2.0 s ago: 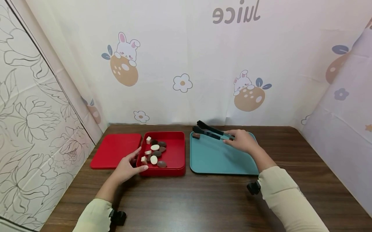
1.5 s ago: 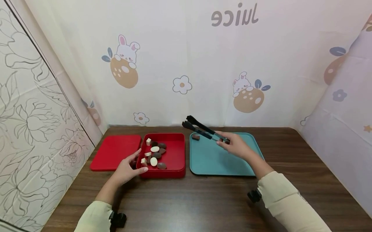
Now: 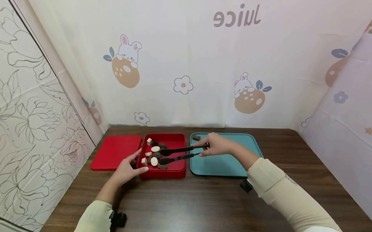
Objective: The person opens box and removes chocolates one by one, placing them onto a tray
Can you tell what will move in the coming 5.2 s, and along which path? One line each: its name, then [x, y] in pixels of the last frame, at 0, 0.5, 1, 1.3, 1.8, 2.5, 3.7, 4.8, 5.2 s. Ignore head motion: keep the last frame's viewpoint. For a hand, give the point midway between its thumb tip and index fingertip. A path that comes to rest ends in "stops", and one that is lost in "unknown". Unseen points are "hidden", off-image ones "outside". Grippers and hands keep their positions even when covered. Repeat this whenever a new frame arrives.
black and teal tongs: [183, 153] [180, 155] [178, 157] [178, 157] [177, 156] [179, 154] [196, 146] [214, 144] [217, 147]
brown oval chocolate: [162, 166] [162, 166] [162, 166] [162, 166] [163, 163] [162, 160] [175, 147] [195, 141] [198, 144]
right hand: [201, 152] [196, 154] [194, 155] [193, 155] [194, 154] [196, 152] [213, 147] [231, 148] [234, 151]

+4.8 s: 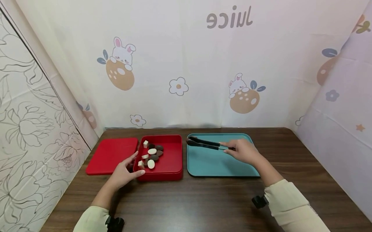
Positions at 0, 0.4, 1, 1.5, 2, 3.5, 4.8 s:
black and teal tongs: [210, 144] [213, 147] [216, 151] [215, 152] [214, 147] [189, 152] [171, 155]
brown oval chocolate: [191, 142] [195, 145] [196, 149] stops
right hand: [228, 148] [230, 151] [231, 154] [232, 154] [230, 151] [204, 151] [187, 154]

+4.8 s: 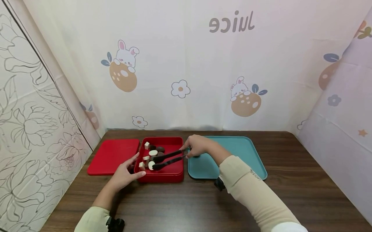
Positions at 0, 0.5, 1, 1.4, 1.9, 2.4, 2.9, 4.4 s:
black and teal tongs: [172, 157] [170, 157] [170, 159] [172, 158] [175, 156] [180, 154] [189, 152] [219, 165]
white oval chocolate: [151, 165] [151, 165] [151, 164] [153, 164] [154, 161] [158, 156] [164, 154] [195, 162]
right hand: [188, 156] [186, 156] [187, 158] [188, 157] [191, 156] [197, 154] [205, 153] [236, 168]

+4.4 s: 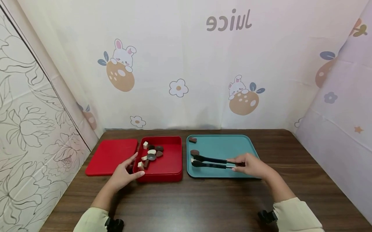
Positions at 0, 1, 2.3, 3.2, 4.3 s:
black and teal tongs: [218, 164] [218, 170] [210, 154] [185, 153] [170, 152]
white oval chocolate: [194, 160] [194, 168] stops
right hand: [235, 166] [235, 172] [225, 158] [201, 152] [187, 151]

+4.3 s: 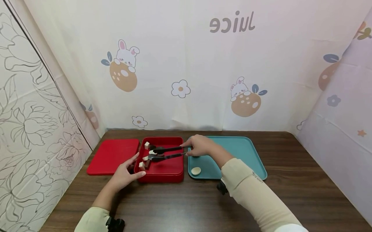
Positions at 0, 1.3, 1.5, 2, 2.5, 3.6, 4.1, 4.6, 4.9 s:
black and teal tongs: [171, 153] [169, 153] [169, 153] [171, 153] [174, 154] [193, 152] [204, 151] [217, 150] [223, 150]
dark oval chocolate: [153, 157] [153, 156] [154, 156] [154, 156] [154, 157] [169, 152] [179, 149] [193, 145] [200, 144]
right hand: [188, 152] [185, 152] [187, 152] [188, 153] [191, 154] [210, 153] [222, 154] [236, 154] [241, 154]

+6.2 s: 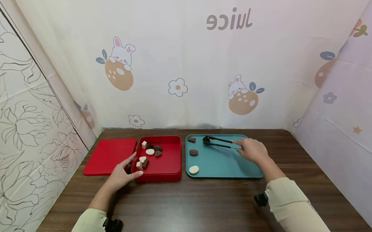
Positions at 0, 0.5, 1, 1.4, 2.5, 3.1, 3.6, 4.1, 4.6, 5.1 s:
black and teal tongs: [226, 143] [225, 143] [224, 143] [224, 143] [208, 143] [192, 145] [181, 149] [174, 154] [169, 158] [165, 158]
right hand: [240, 147] [238, 146] [238, 145] [237, 145] [223, 145] [207, 147] [196, 149] [189, 153] [184, 156] [180, 159]

